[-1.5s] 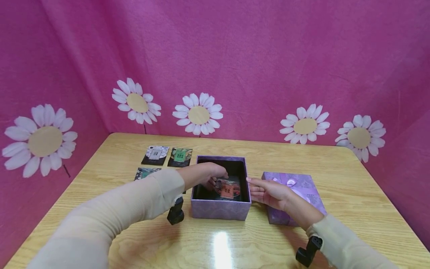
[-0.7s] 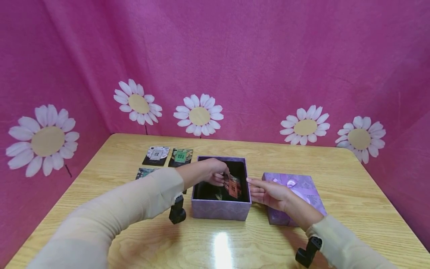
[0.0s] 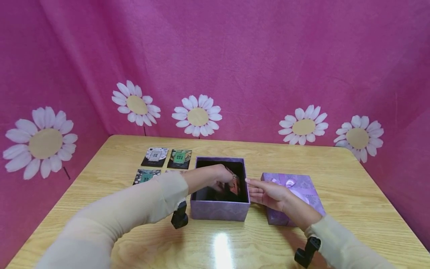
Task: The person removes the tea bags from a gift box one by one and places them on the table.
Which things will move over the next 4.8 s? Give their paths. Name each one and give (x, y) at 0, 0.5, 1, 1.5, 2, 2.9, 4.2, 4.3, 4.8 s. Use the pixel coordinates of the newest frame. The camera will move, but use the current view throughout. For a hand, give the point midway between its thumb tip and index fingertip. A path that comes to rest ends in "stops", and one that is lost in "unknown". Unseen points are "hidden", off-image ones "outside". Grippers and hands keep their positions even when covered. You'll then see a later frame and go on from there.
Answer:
red and black tea bag: (233, 186) (226, 184) (218, 176) (204, 167) (182, 166) (165, 193) (166, 212) stops
left hand: (234, 183) (227, 181) (220, 171) (206, 164) (186, 164) (167, 191) (163, 203) (163, 197) (178, 169)

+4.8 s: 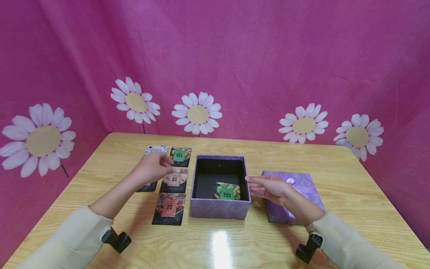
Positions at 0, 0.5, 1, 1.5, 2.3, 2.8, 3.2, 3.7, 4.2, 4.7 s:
green and black tea bag: (227, 193) (227, 193) (227, 193) (227, 193) (230, 189) (235, 189) (236, 191) (230, 191) (226, 185) (224, 171)
left hand: (179, 167) (203, 155) (222, 167) (226, 177) (226, 178) (236, 181) (237, 188) (229, 185) (227, 178) (225, 163)

